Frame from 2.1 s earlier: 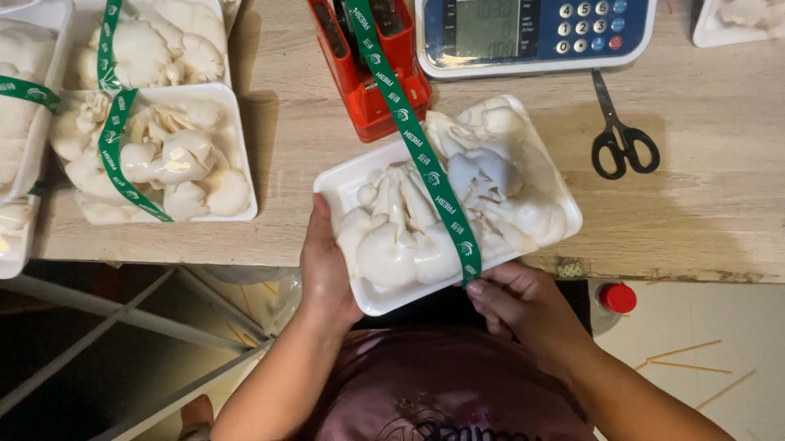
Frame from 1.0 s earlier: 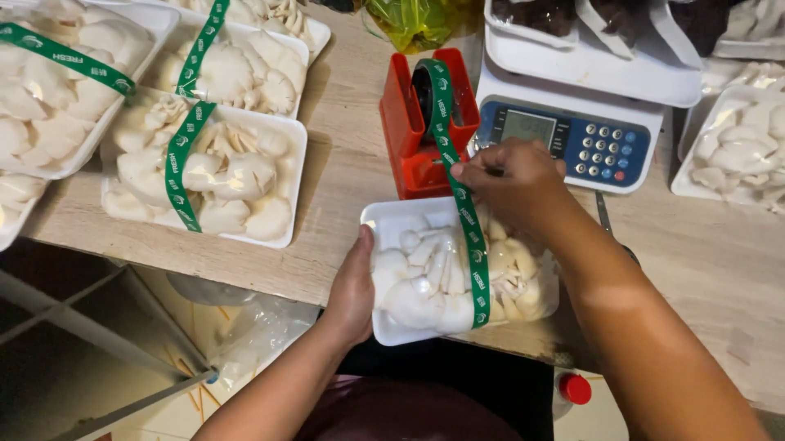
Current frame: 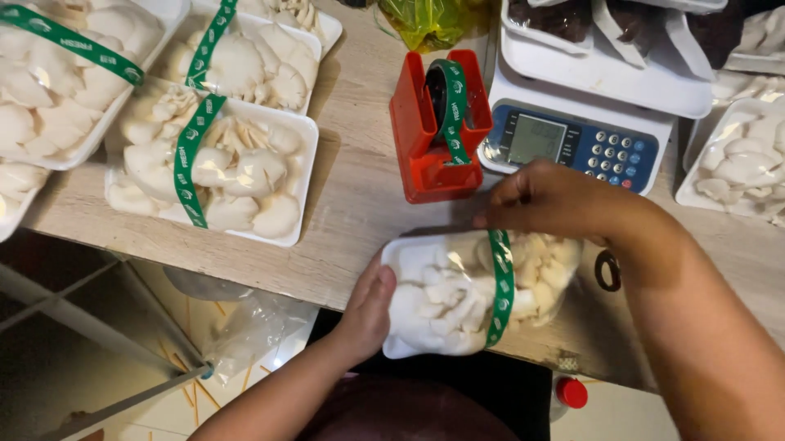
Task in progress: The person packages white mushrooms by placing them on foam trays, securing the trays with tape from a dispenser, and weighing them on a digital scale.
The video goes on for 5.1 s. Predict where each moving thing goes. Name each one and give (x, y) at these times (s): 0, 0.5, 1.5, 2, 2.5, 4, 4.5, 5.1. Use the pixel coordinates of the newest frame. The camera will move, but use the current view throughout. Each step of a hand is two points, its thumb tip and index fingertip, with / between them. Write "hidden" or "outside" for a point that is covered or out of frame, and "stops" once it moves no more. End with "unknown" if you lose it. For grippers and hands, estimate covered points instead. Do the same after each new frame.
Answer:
wrapped foam tray of white mushrooms: (478, 292) (410, 215) (272, 120) (198, 69) stops
wrapped foam tray of white mushrooms: (761, 37) outside outside outside outside (490, 284) (490, 284) (530, 295)
green printed tape: (453, 110) (453, 110) (453, 110) (453, 110) (453, 110) (463, 104) (517, 222) (543, 235)
left hand: (387, 265)/(418, 242) (243, 213)/(303, 181) unknown
right hand: (482, 222)/(487, 235) (688, 189)/(660, 174) outside outside outside (472, 145)/(468, 157) (574, 408)/(555, 385) (581, 420)/(561, 383)

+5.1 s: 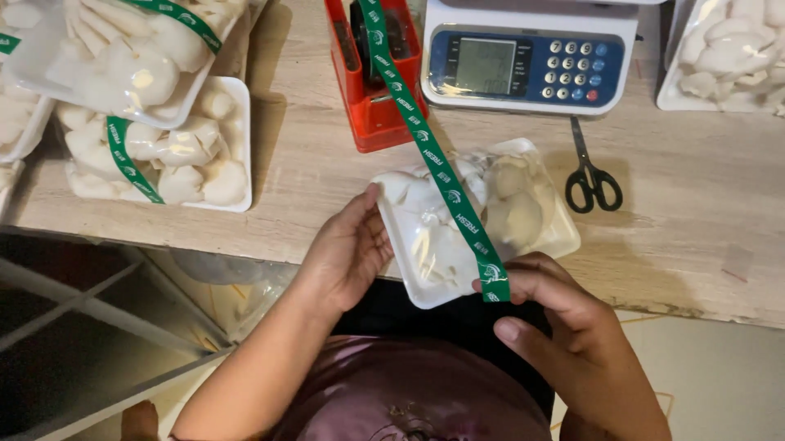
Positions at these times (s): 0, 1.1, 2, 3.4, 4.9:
wrapped foam tray of white mushrooms: (472, 220) (430, 211) (432, 204) (425, 195) (429, 230)
green printed tape: (427, 141) (418, 141) (419, 142) (394, 87) (378, 59)
left hand: (376, 189)/(391, 193) (318, 184)/(370, 178) (320, 176)/(370, 174) (313, 170)/(370, 167) (324, 199)/(371, 187)
right hand: (496, 323)/(478, 291) (488, 357)/(476, 301) (490, 349)/(482, 293) (514, 278)/(501, 274) (408, 119)/(412, 132)

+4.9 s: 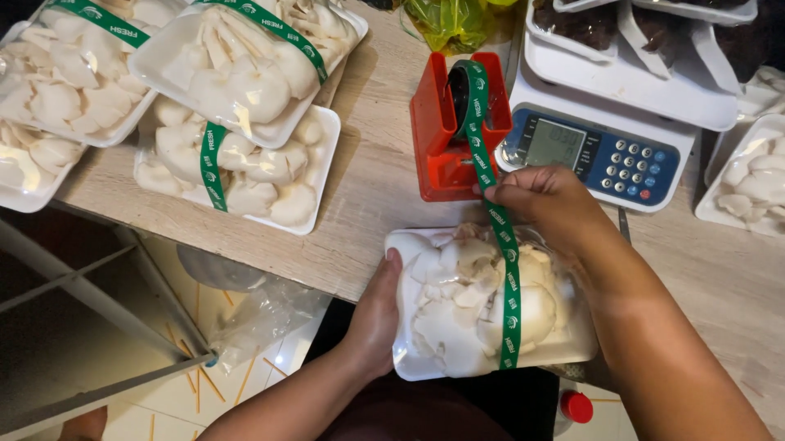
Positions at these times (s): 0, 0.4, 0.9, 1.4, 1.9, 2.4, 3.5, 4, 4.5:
wrapped foam tray of white mushrooms: (488, 300) (485, 298) (483, 296) (489, 301) (489, 309) (486, 310) (531, 346) (584, 379) (594, 356)
green printed tape: (477, 135) (475, 136) (478, 136) (481, 133) (477, 137) (475, 142) (477, 115) stops
left hand: (394, 249)/(433, 243) (391, 249)/(424, 241) (392, 248)/(422, 237) (395, 251)/(426, 240) (391, 260)/(426, 252) (390, 260)/(424, 252) (424, 332)/(450, 280) (425, 341)/(464, 293) (468, 273)/(520, 281)
right hand: (488, 191)/(490, 204) (477, 186)/(517, 216) (487, 184)/(512, 223) (499, 148)/(501, 187) (482, 166)/(481, 184) (471, 173)/(477, 182) (519, 271)/(519, 288) (593, 247)/(575, 242) (714, 345)/(670, 299)

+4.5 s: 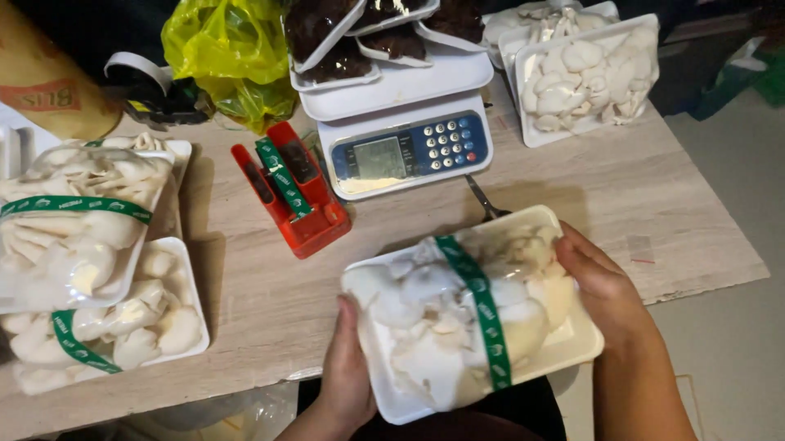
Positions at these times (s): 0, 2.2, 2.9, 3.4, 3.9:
wrapped foam tray of white mushrooms: (469, 312) (603, 234) stops
wrapped foam tray of white mushrooms: (586, 80) (622, 56) (392, 278) stops
green printed tape: (282, 178) (282, 178) (282, 178) (278, 174) (273, 210)
left hand: (340, 301)/(403, 278) (321, 301)/(331, 296) (295, 300)/(289, 281) (317, 229)/(300, 213) (314, 225)/(299, 213)
right hand: (561, 246)/(528, 224) outside (778, 130)/(666, 160) (309, 190)/(318, 199) (379, 264)/(377, 272)

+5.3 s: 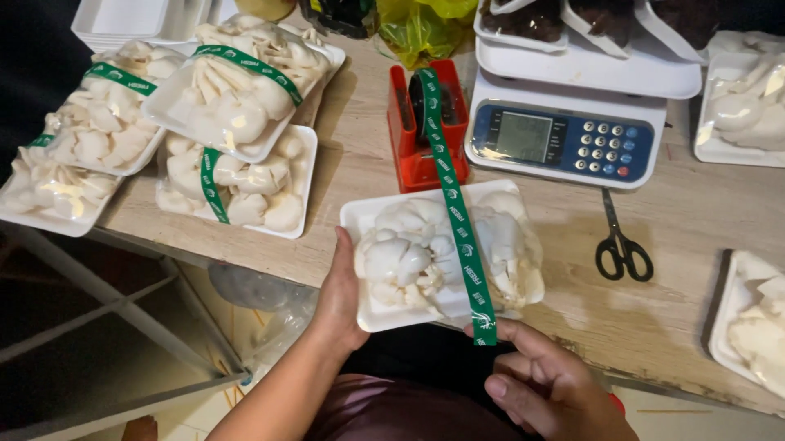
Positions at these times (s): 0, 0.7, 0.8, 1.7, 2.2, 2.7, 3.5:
wrapped foam tray of white mushrooms: (442, 255) (458, 253) (459, 253) (460, 256) (449, 256) (447, 255) (430, 258)
green printed tape: (446, 178) (452, 173) (452, 173) (447, 185) (434, 170) (424, 174) (425, 148)
left hand: (343, 230)/(396, 232) (353, 224)/(401, 227) (354, 225)/(402, 228) (357, 222)/(408, 223) stops
right hand: (487, 381)/(465, 333) (494, 384)/(477, 338) (494, 384)/(478, 339) (487, 379)/(467, 344) (465, 323)/(456, 330) (460, 315)/(452, 332) (435, 149)/(453, 180)

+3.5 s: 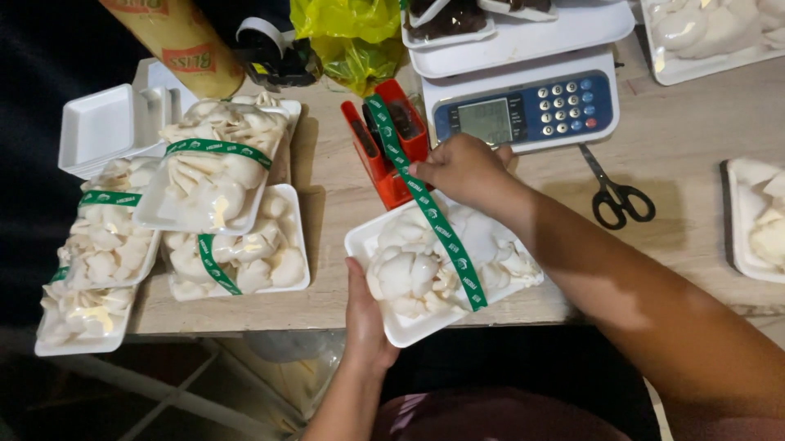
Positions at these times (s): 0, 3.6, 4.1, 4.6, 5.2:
wrapped foam tray of white mushrooms: (442, 263) (752, 109) stops
wrapped foam tray of white mushrooms: (714, 34) outside (659, 77) (454, 278) (454, 278)
green printed tape: (402, 162) (385, 133) stops
right hand: (404, 166)/(431, 189) outside (751, 55)/(730, 28) (520, 178)/(527, 157) (399, 157)/(405, 172)

